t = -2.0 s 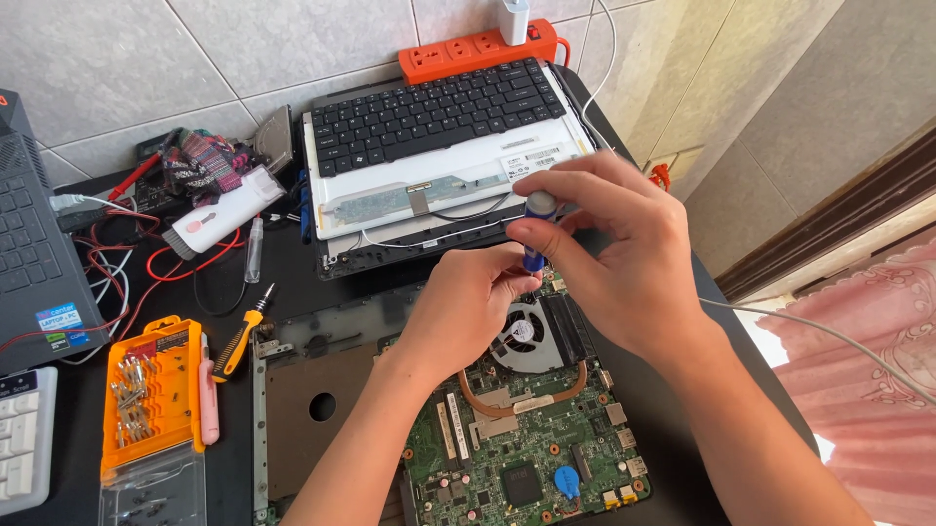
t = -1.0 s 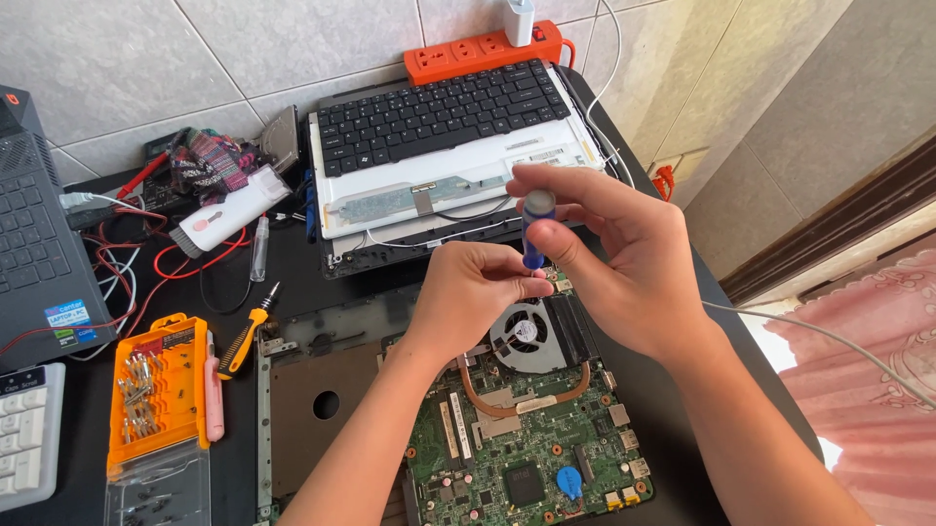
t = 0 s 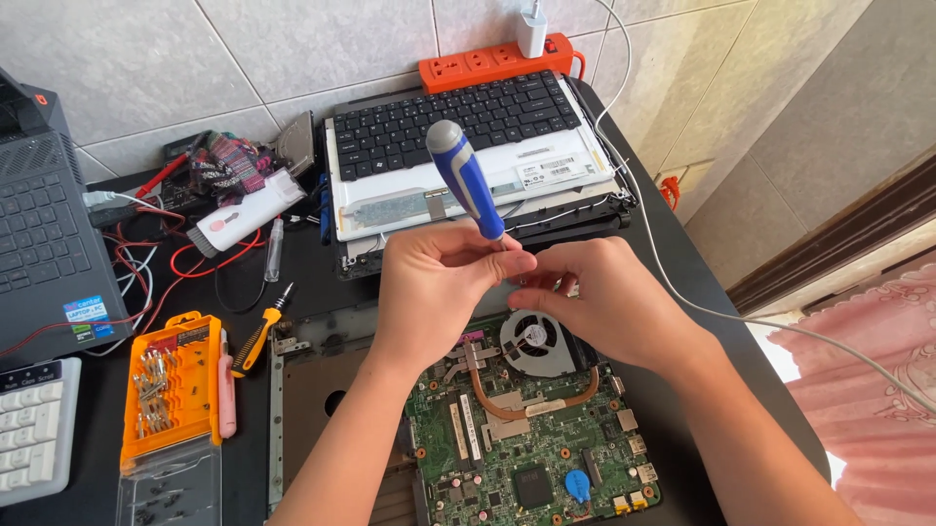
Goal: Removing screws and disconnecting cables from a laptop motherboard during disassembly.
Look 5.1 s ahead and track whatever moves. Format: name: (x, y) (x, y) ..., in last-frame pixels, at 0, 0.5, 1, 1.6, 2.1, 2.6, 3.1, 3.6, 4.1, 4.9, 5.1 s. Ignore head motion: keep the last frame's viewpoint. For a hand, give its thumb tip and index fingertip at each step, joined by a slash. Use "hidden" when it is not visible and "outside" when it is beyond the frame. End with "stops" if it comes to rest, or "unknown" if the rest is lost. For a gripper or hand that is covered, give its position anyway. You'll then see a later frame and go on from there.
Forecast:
blue and grey screwdriver: (474, 193) (359, 248) (357, 253) (364, 256) (430, 344) (349, 294) (379, 293) (399, 297) (411, 312) stops
left hand: (538, 255)/(525, 247) (448, 285)/(440, 274) (440, 291)/(436, 296) (440, 293)/(439, 296) (480, 364)/(477, 362) (407, 344)/(397, 326) (417, 325)/(421, 323) (424, 334)/(433, 334) (434, 336)/(442, 346) (440, 342)/(432, 352) (437, 337)/(449, 339)
right hand: (513, 300)/(514, 290) (518, 184)/(499, 175) (492, 186)/(484, 191) (524, 182)/(514, 182) (566, 280)/(552, 267) (519, 298)/(501, 283) (369, 295)/(352, 237) (358, 316)/(366, 293) (406, 296)/(365, 300) (369, 321)/(340, 280) (381, 301)/(332, 269)

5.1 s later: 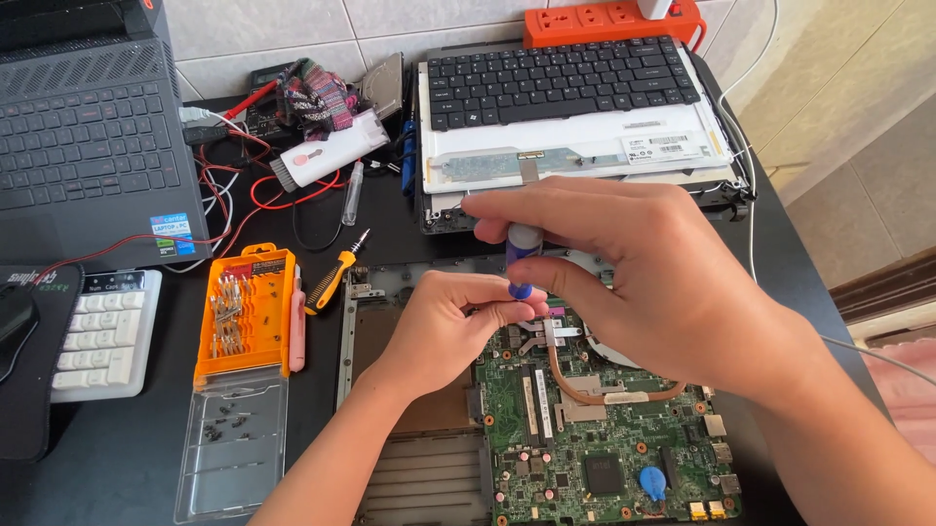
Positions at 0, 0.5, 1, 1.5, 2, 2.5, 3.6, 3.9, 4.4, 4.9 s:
left hand: (532, 307)/(544, 310) (540, 312)/(527, 312) (537, 314)/(518, 320) (539, 315)/(525, 321) (531, 306)/(536, 304) (526, 301)/(545, 308) (530, 307)/(532, 308) (527, 312)/(508, 325) (537, 310)/(546, 306) (523, 304)/(538, 304)
right hand: (521, 256)/(474, 213) (517, 243)/(498, 234) (509, 267)/(494, 232) (506, 279)/(482, 221) (518, 266)/(490, 224) (543, 239)/(488, 200) (529, 253)/(486, 215) (506, 285)/(482, 228) (506, 272)/(482, 222) (524, 251)/(488, 228)

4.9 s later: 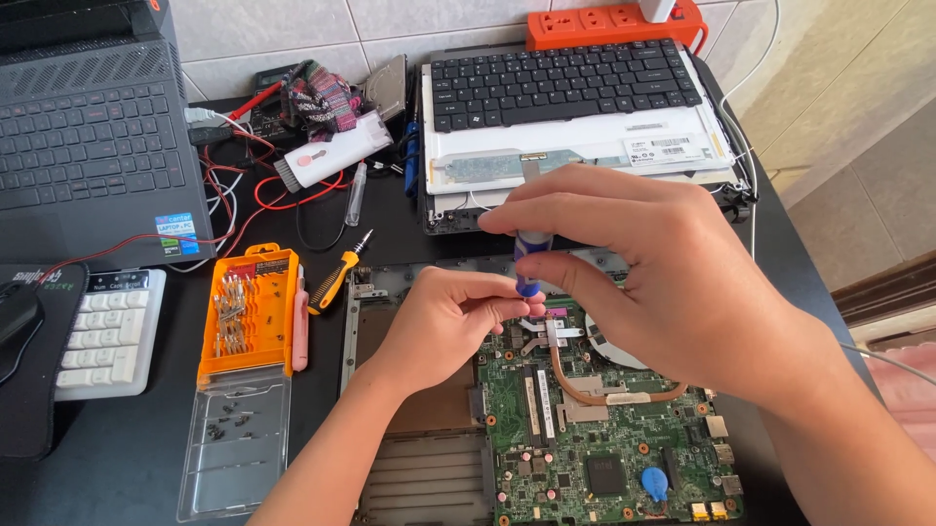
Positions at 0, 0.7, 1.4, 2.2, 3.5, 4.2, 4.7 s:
left hand: (525, 304)/(539, 305) (539, 314)/(539, 314) (539, 313)/(539, 309) (530, 308)/(542, 304) (534, 311)/(531, 316) stops
right hand: (526, 250)/(491, 228) (510, 277)/(487, 228) (522, 267)/(487, 248) (518, 272)/(487, 219) (510, 275)/(487, 231) (520, 265)/(489, 224) (531, 259)/(493, 230)

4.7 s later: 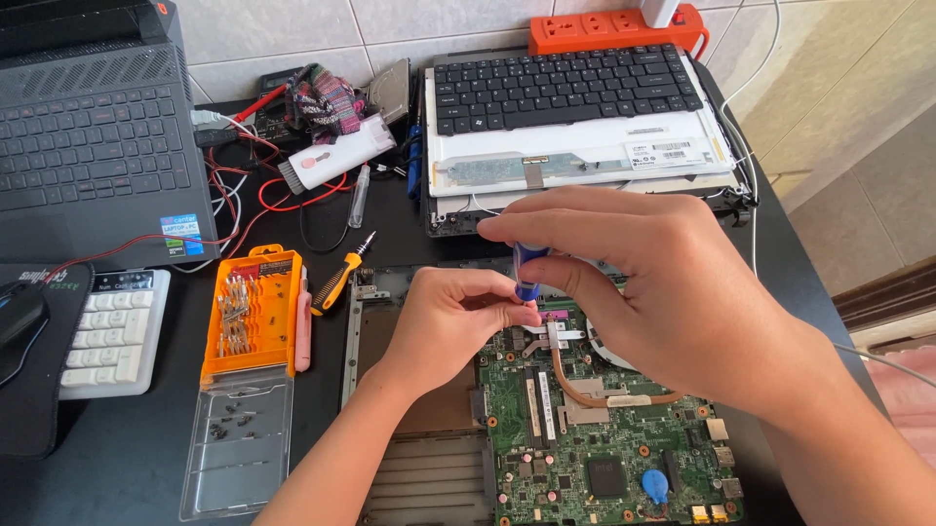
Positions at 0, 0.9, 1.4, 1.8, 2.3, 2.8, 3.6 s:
left hand: (534, 313)/(527, 319) (525, 314)/(516, 331) (541, 317)/(495, 331) (531, 310)/(540, 309) (527, 312)/(540, 307) (539, 316)/(532, 313) (535, 314)/(535, 297)
right hand: (534, 260)/(496, 231) (519, 293)/(488, 224) (529, 276)/(494, 224) (546, 258)/(499, 221) (537, 261)/(497, 222) (531, 267)/(498, 220) (544, 250)/(508, 215)

